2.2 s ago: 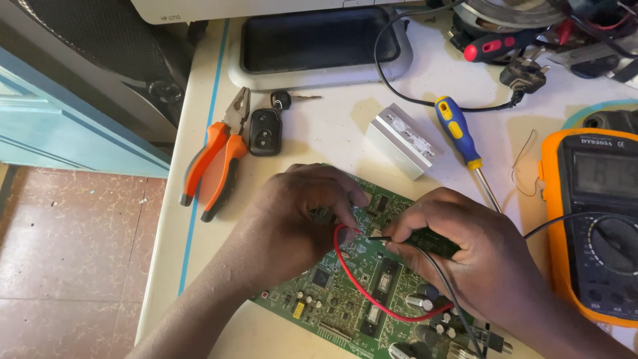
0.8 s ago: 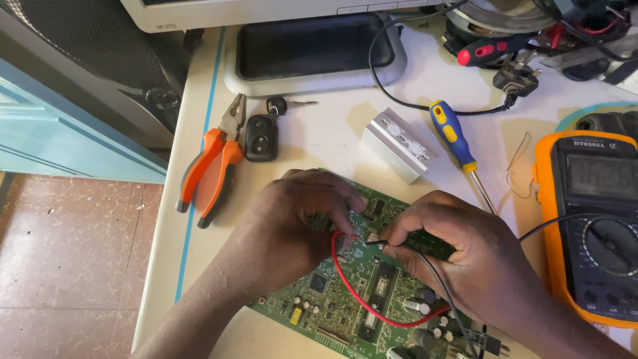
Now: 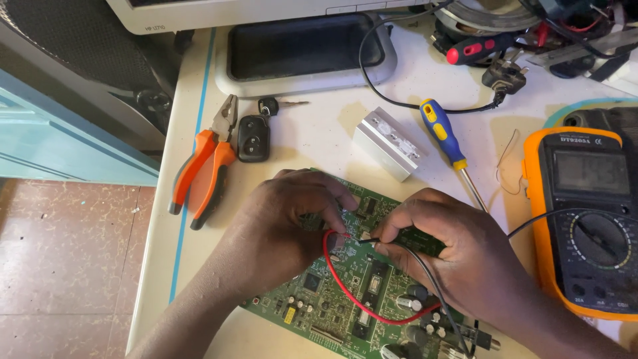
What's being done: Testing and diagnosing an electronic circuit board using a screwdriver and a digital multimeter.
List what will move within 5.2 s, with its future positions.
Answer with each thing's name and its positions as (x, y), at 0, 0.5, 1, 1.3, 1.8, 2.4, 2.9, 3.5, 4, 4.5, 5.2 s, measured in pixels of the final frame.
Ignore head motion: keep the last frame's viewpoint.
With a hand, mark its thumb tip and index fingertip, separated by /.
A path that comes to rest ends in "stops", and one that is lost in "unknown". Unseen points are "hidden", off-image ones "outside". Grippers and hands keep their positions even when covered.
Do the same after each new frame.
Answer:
red multimeter probe with lead: (336, 233) (333, 222) stops
black multimeter probe with lead: (380, 240) (390, 229) (378, 230) (378, 232) (377, 231) (378, 230) (377, 225) stops
left hand: (348, 233)/(348, 237) (345, 224)/(340, 226) (334, 226)/(337, 228) (335, 228)/(338, 227) (338, 228)/(339, 227) (336, 233)/(340, 232) (332, 229)/(339, 230) stops
right hand: (379, 248)/(386, 244) (392, 238)/(403, 230) (377, 242)/(381, 235) (379, 243)/(381, 238) (377, 243)/(380, 236) (377, 241)/(379, 236) (377, 239)/(377, 226) (374, 239)/(374, 231) (374, 240)/(375, 231) (378, 238)/(374, 228) (375, 239)/(377, 226)

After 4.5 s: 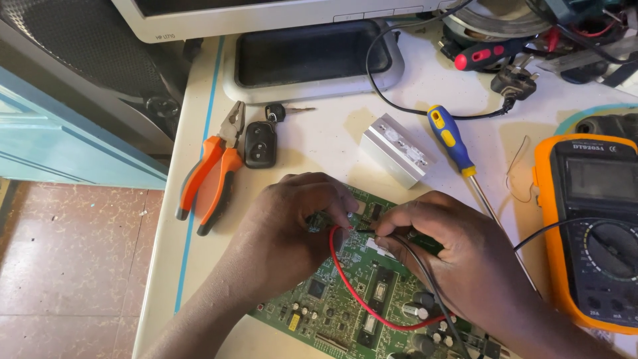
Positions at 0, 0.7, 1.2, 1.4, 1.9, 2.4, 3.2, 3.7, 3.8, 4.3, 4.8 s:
green circuit board: (372, 284) (372, 284) (371, 280) (371, 281) (377, 260) stops
red multimeter probe with lead: (339, 227) (340, 228) (338, 210) (333, 209) (381, 247) (422, 220) (420, 226) (422, 226) (422, 226) (428, 225) (427, 224)
black multimeter probe with lead: (380, 232) (381, 232) (471, 226) (460, 219) (532, 193) (472, 217) (470, 221) (470, 220) (468, 220) (477, 220) (475, 220)
left hand: (345, 235)/(346, 232) (342, 235)/(345, 233) (342, 216)/(341, 215) (338, 214)/(340, 214) (389, 246)/(393, 247) (421, 227)/(430, 222) (426, 230)/(428, 227) (427, 232)/(428, 230) (427, 230)/(429, 230) (434, 227)/(438, 229) (434, 229)/(439, 232)
right hand: (384, 246)/(381, 235) (382, 246)/(383, 233) (451, 260)/(455, 227) (444, 263)/(443, 215) (537, 199)/(507, 204) (469, 230)/(468, 221) (471, 231)/(475, 227) (469, 229)/(476, 226) (467, 231)/(474, 226) (487, 233)/(479, 230) (481, 231)/(479, 227)

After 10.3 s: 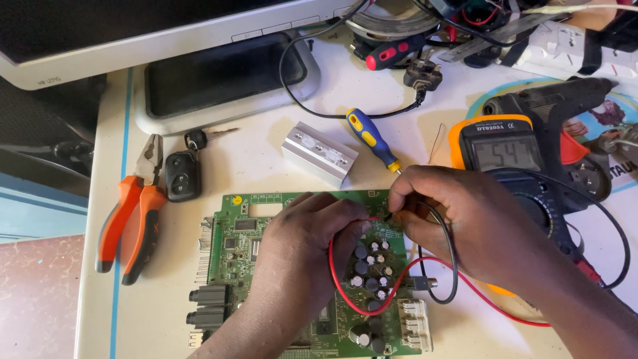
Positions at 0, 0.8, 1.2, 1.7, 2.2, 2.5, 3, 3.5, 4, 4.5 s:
black multimeter probe with lead: (397, 211) (396, 213) (391, 216) (391, 215) (397, 221) stops
left hand: (360, 221)/(364, 224) (352, 223)/(353, 224) (350, 232)/(351, 230) (351, 231)/(353, 228) (355, 234)/(361, 234) (356, 230)/(364, 232) (356, 229)/(363, 228) (350, 230)/(363, 233) (354, 230)/(364, 230) (355, 229)/(361, 231)
right hand: (403, 221)/(399, 218) (400, 222)/(397, 218) (395, 225)/(393, 220) (394, 224)/(394, 219) (403, 229)/(401, 228) stops

